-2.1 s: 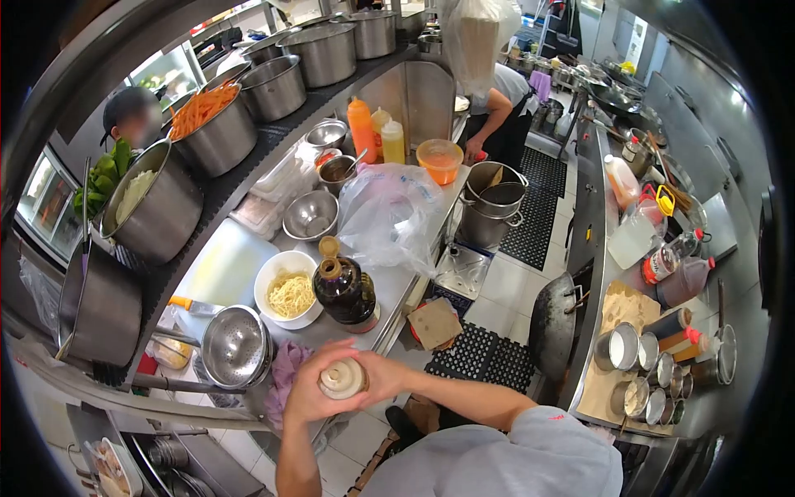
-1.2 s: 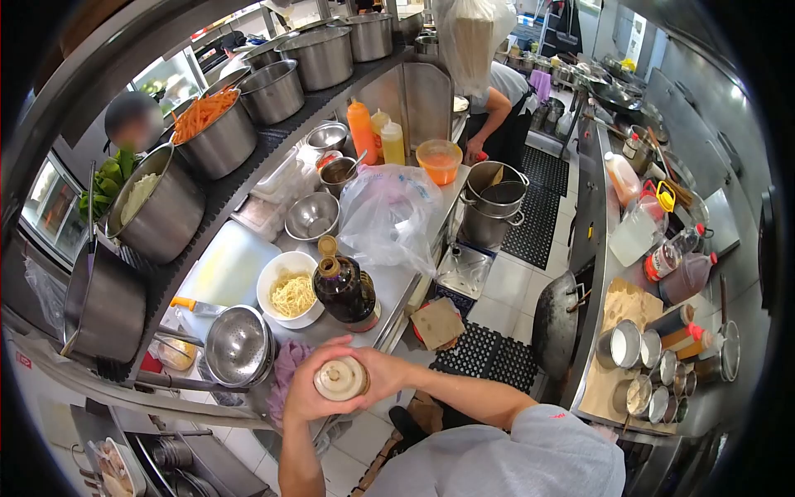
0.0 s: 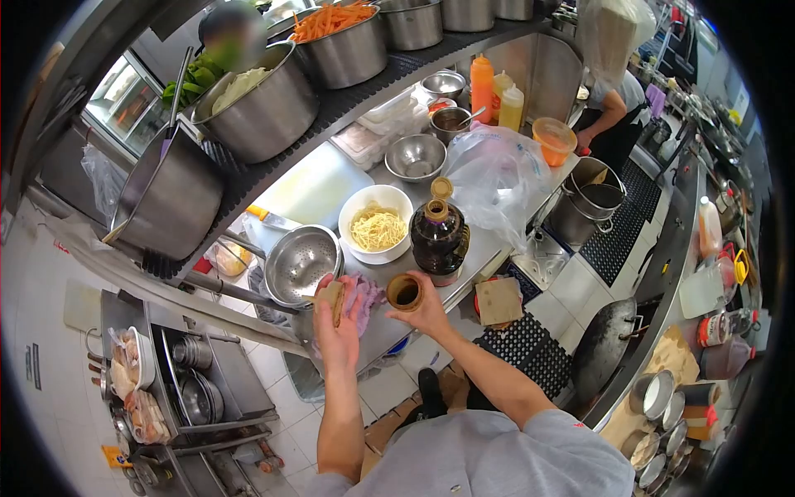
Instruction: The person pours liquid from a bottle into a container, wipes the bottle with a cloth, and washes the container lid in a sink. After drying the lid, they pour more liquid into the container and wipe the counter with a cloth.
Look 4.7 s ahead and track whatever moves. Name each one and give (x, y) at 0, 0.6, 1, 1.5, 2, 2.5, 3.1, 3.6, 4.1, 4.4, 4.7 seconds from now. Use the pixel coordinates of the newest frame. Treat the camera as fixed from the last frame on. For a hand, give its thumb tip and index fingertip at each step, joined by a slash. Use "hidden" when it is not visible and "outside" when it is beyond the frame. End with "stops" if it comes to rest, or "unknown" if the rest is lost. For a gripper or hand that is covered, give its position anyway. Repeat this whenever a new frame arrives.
translucent squeeze bottle lid: (335, 302) (328, 343) (324, 350) (327, 350) (330, 352) (329, 358) (325, 368) stops
large dark sauce bottle: (439, 239) (438, 242) (465, 273) (456, 302) stops
left hand: (322, 299)/(327, 275) (300, 343)/(336, 326) (297, 350)/(331, 329) (301, 348)/(336, 330) (306, 351)/(338, 334) (306, 358)/(337, 341) (302, 368)/(333, 350) (303, 371)/(330, 353) stops
right hand: (387, 314)/(409, 273) (457, 251)/(462, 218) (479, 261)/(481, 230) (461, 299)/(451, 269) (451, 301)/(440, 273) (451, 299)/(438, 274) stops

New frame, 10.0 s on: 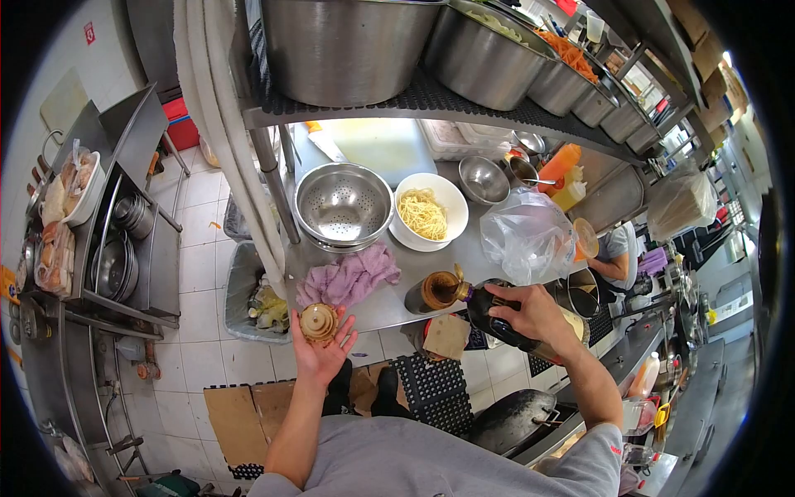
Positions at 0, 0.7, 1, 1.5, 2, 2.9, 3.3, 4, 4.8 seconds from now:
translucent squeeze bottle lid: (318, 322) (318, 321) (319, 320) (319, 317) (324, 314) (263, 343) (172, 337) (65, 432) (62, 427)
large dark sauce bottle: (508, 316) (508, 315) (507, 315) (502, 315) (516, 287) (497, 245) hidden hidden hidden
left hand: (292, 312)/(332, 308) (293, 310)/(333, 306) (294, 308)/(334, 303) (294, 306)/(333, 302) (300, 303)/(338, 300) (233, 343)/(271, 323) (156, 338)/(177, 329) unknown
right hand: (493, 313)/(489, 287) (493, 312)/(489, 286) (494, 312)/(489, 286) (496, 315)/(491, 288) (553, 281)/(546, 261) (577, 259)/(578, 244) (406, 284)/(420, 261) (146, 339)/(148, 331) unknown

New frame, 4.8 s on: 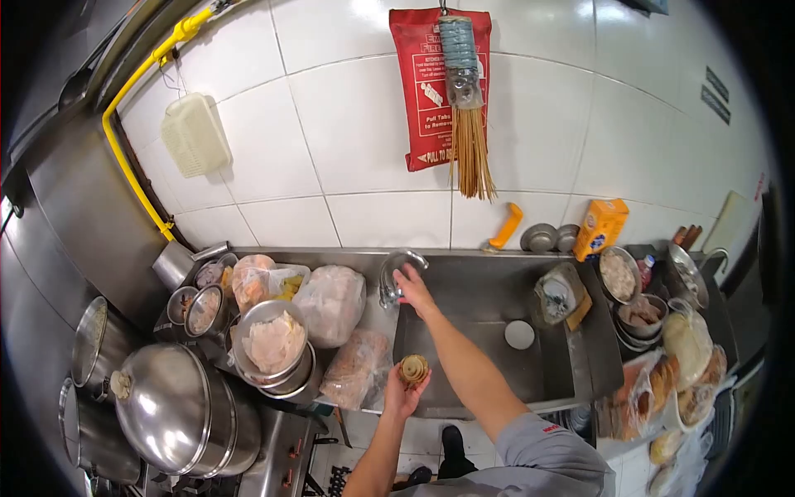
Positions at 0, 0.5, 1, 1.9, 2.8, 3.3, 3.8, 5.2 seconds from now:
translucent squeeze bottle lid: (412, 369) (439, 327) (436, 327) (459, 299) (456, 312) hidden hidden (471, 315)
blue-gray scrubbing sponge: (555, 292) (555, 292) (555, 292) (554, 288) (460, 322) (459, 316) (460, 308) (482, 317)
left hand: (400, 364)/(417, 361) (424, 321)/(439, 317) (421, 318)/(433, 316) (460, 284)/(458, 284) (455, 295)/(459, 298) (457, 297)/(460, 299) (454, 302)/(457, 304) (482, 328)/(472, 294)
right hand: (397, 268)/(401, 265) (425, 298)/(424, 304) (431, 293)/(429, 300) (548, 294)/(551, 281) (462, 322)/(456, 317) (463, 321)/(459, 309) (470, 312)/(466, 301) (474, 302)/(480, 301)

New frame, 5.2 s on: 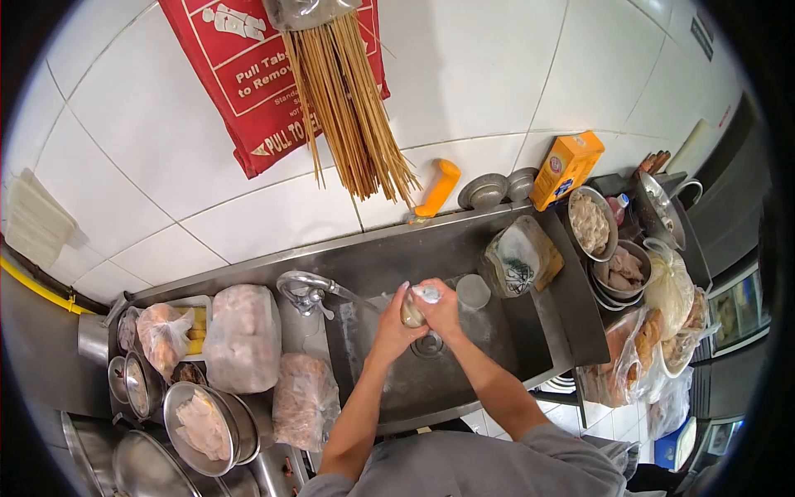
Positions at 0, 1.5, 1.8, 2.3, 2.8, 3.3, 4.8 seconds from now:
translucent squeeze bottle lid: (411, 313) (388, 324) (391, 325) (386, 321) (381, 318) (363, 330) (372, 322)
blue-gray scrubbing sponge: (426, 294) (403, 325) (405, 326) (402, 329) (519, 246) stops
left hand: (429, 326)/(406, 285) (398, 318)/(394, 303) (399, 319)/(396, 308) (388, 303)/(401, 318) (366, 299)/(380, 302) (355, 320)/(367, 310) (363, 306)/(371, 300)
right hand: (412, 293)/(419, 289) (400, 306)/(392, 313) (408, 305)/(403, 304) (417, 336)/(405, 316) (468, 266)/(468, 246) (354, 305)/(354, 304) (348, 315)/(339, 309)

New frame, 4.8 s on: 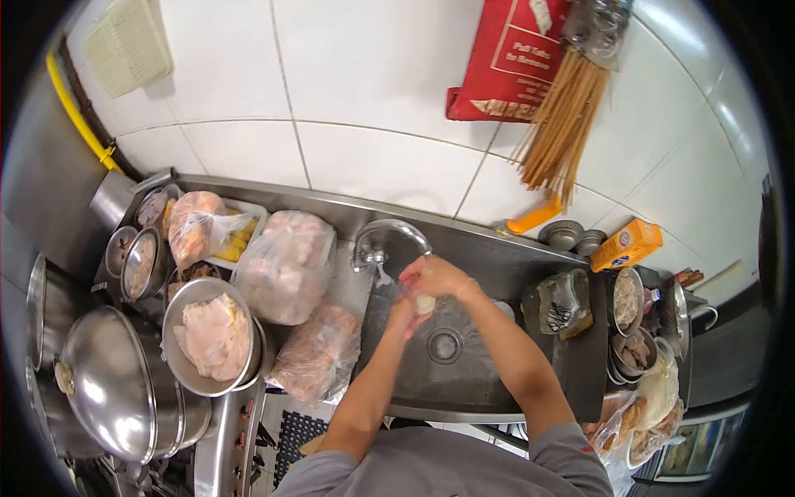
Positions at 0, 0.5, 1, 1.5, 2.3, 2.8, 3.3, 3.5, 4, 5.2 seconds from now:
translucent squeeze bottle lid: (424, 303) (432, 306) (426, 319) (407, 363) (407, 363) (407, 363) (407, 363) (407, 363) (407, 363) (432, 316)
left hand: (417, 286)/(423, 284) (425, 283)/(428, 280) (423, 293)/(425, 291) (410, 299)/(414, 302) (463, 243)/(472, 243) (410, 295)/(417, 292) (424, 292)/(427, 290) (422, 287)/(425, 285) (421, 288)/(424, 280) (373, 274)/(380, 274)
right hand: (410, 286)/(401, 278) (407, 285)/(412, 289) (414, 275)/(407, 282) (442, 285)/(424, 288) (508, 273)/(495, 260) (455, 277)/(458, 269) (501, 257)/(505, 238) (491, 259)/(493, 236) (431, 272)/(427, 274) (431, 304)/(416, 300)

